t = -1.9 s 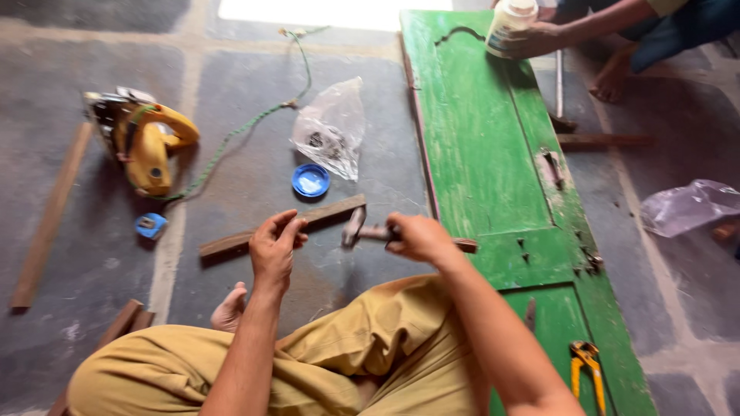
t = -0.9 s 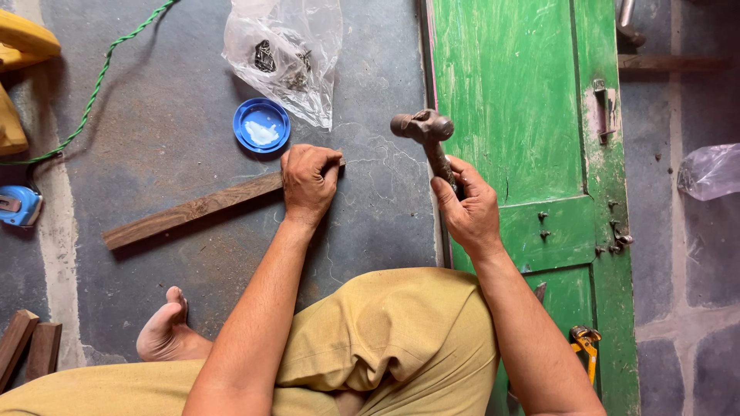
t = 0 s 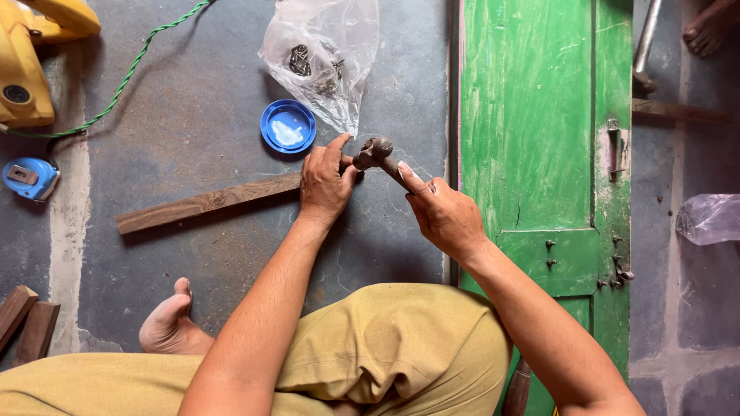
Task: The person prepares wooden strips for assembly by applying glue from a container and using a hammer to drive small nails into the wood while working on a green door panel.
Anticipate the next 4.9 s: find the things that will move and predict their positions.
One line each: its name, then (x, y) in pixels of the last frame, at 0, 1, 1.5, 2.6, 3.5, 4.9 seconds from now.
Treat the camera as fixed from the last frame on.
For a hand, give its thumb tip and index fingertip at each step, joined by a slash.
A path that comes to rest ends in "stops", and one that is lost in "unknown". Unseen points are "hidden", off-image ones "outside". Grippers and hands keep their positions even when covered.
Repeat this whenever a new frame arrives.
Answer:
ball-peen hammer: (391, 169) (416, 165) (410, 169) (439, 156) (382, 179) (374, 195)
dark wooden strip: (235, 195) (239, 203) (240, 202) (254, 200) (226, 208) (239, 216)
left hand: (352, 168)/(348, 134) (350, 192)/(346, 170) (348, 186)/(341, 167) (345, 188)/(342, 168) (347, 187)/(340, 174) (342, 185)/(333, 170)
right hand: (408, 201)/(399, 166) (425, 199)/(426, 166) (419, 198)/(421, 164) (439, 193)/(458, 156) (401, 209)/(391, 176) (364, 224)/(388, 177)

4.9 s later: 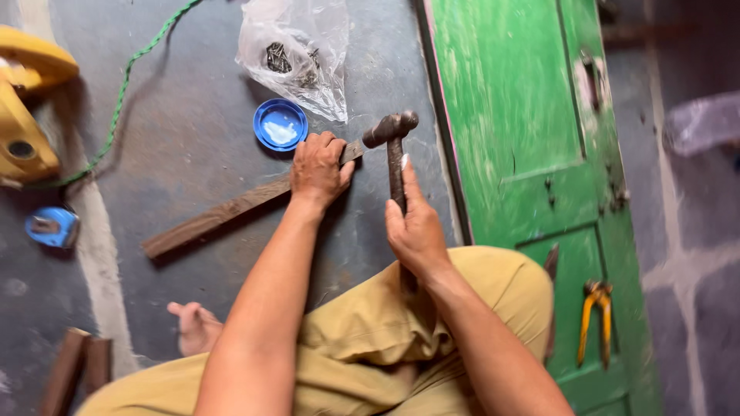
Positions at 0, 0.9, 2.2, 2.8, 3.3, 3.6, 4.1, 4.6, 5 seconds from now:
ball-peen hammer: (395, 168) (372, 149) (385, 142) (382, 155) (370, 156) (401, 169) (426, 178) (442, 175) (456, 167)
dark wooden strip: (252, 200) (238, 178) (241, 172) (238, 180) (232, 186) (234, 188) (234, 186) (242, 175) (260, 165)
left hand: (351, 160)/(341, 145) (349, 153)/(343, 139) (348, 156)/(342, 141) (347, 156)/(340, 139) (347, 153)/(342, 137) (344, 153)/(337, 136) (346, 162)/(336, 141) (344, 154)/(340, 134) (319, 161)/(315, 131)
right hand: (387, 197)/(409, 148) (368, 192)/(384, 149) (373, 190)/(394, 150) (371, 191)/(389, 152) (366, 195)/(382, 153) (393, 195)/(415, 158) (418, 182)/(437, 157) (433, 183)/(455, 162) (450, 174)/(465, 156)

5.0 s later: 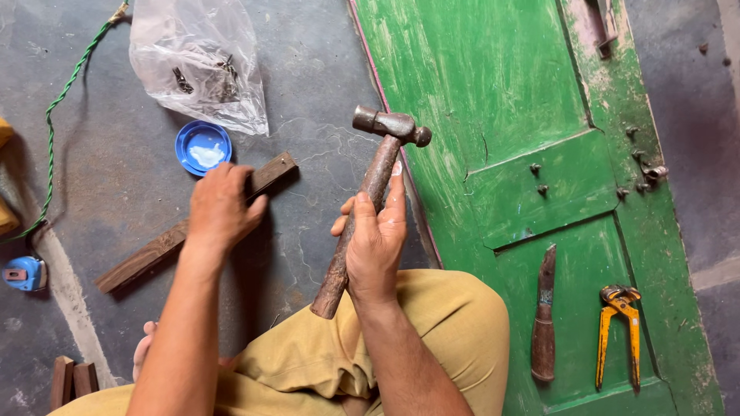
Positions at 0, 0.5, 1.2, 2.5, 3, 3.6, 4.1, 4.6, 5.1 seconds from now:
ball-peen hammer: (377, 179) (386, 187) (392, 196) (374, 181) (352, 187) (363, 186) stops
dark wooden strip: (197, 225) (115, 170) (179, 224) (175, 231) (173, 230) (175, 232) (172, 237) (181, 234) (181, 234)
left hand: (263, 198)/(248, 170) (110, 213)/(92, 188) (124, 249)/(134, 249) (270, 192)/(258, 177) (269, 189)/(260, 177) (271, 190)/(257, 182) (271, 195)/(253, 177) (187, 87)/(199, 91) (205, 83)/(208, 92)
right hand: (362, 194)/(393, 158) (370, 203)/(404, 169) (373, 210)/(410, 174) (359, 194)/(391, 161) (342, 197)/(366, 163) (351, 200)/(371, 164) stops

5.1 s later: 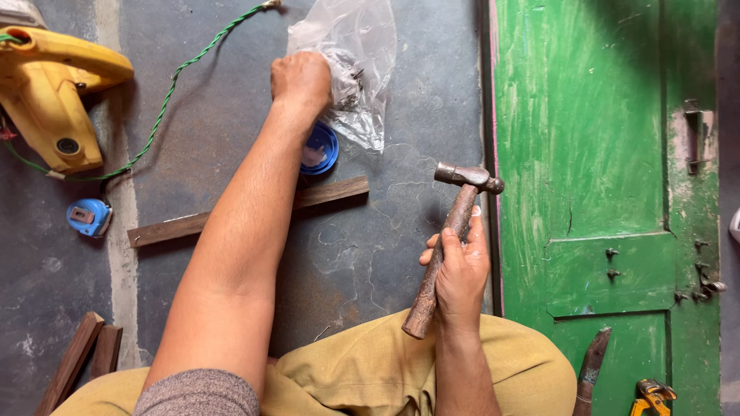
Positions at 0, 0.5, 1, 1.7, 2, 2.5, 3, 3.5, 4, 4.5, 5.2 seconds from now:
ball-peen hammer: (457, 220) (457, 218) (458, 217) (460, 222) (460, 221) (463, 221) (464, 220) (465, 218) (456, 206) (456, 200) (394, 189)
small metal nail: hidden hidden hidden hidden hidden hidden (334, 74) (317, 86) (354, 182) (358, 178) hidden
left hand: (310, 76)/(310, 85) (308, 70)/(315, 84) (322, 75)/(313, 85) (307, 73)/(313, 70) (307, 71)/(316, 64) (317, 85)/(319, 82) (333, 71)/(330, 65) (316, 91)/(310, 80) (355, 179)/(354, 174) (357, 178)/(358, 175) (357, 180)/(350, 155)
right hand: (448, 228)/(468, 201) (447, 228)/(471, 203) (449, 231)/(473, 206) (450, 234)/(471, 208) (450, 234)/(471, 209) (452, 230)/(475, 207) (453, 231)/(476, 207) (451, 233)/(480, 202) (436, 229)/(473, 191) (435, 226)/(474, 187) (398, 232)/(402, 193)

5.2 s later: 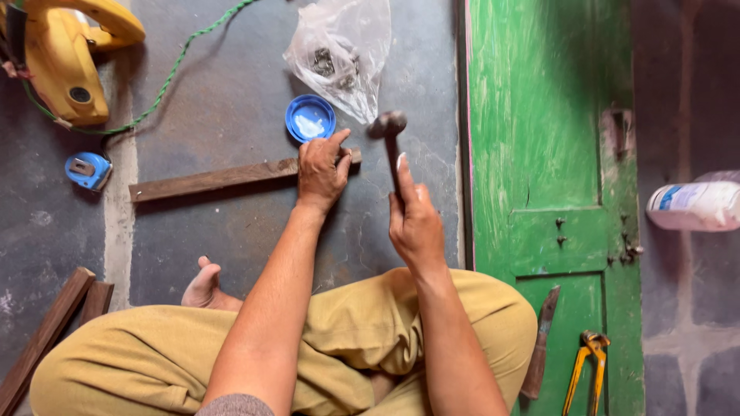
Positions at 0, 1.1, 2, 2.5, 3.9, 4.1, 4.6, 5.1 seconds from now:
ball-peen hammer: (393, 156) (396, 173) (429, 154) (418, 156) (388, 163) (388, 160) (379, 163) (373, 166)
dark wooden strip: (244, 174) (243, 186) (257, 176) (259, 180) (249, 179) stops
left hand: (349, 157)/(347, 133) (355, 160)/(346, 127) (353, 168)/(351, 151) (351, 172)/(350, 151) (353, 172)/(347, 153) stops
right hand: (392, 196)/(401, 159) (396, 201)/(400, 165) (416, 191)/(441, 160) (408, 194)/(429, 158) (389, 199)/(397, 163) (390, 199)/(398, 164) (382, 204)/(388, 169) (382, 209)/(384, 173)

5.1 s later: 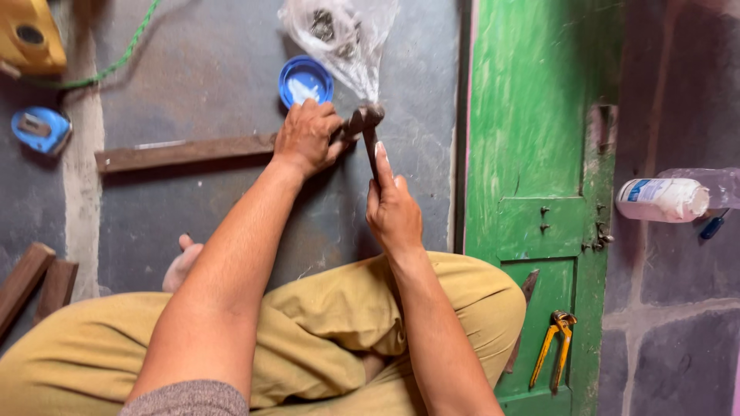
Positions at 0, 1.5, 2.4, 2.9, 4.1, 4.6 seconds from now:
ball-peen hammer: (371, 144) (423, 135) (429, 128) (382, 135) (387, 132) (370, 140)
dark wooden strip: (225, 148) (226, 149) (245, 139) (234, 135) (231, 141) (227, 142)
left hand: (345, 148)/(337, 132) (339, 145)/(332, 123) (331, 141)/(340, 104) (334, 139)/(328, 115) (331, 135)/(326, 115) (338, 138)/(330, 119)
right hand: (375, 191)/(382, 153) (408, 169)/(436, 135) (413, 161)/(442, 129) (381, 179)/(393, 141) (384, 171)/(395, 139) (379, 187)/(378, 151)

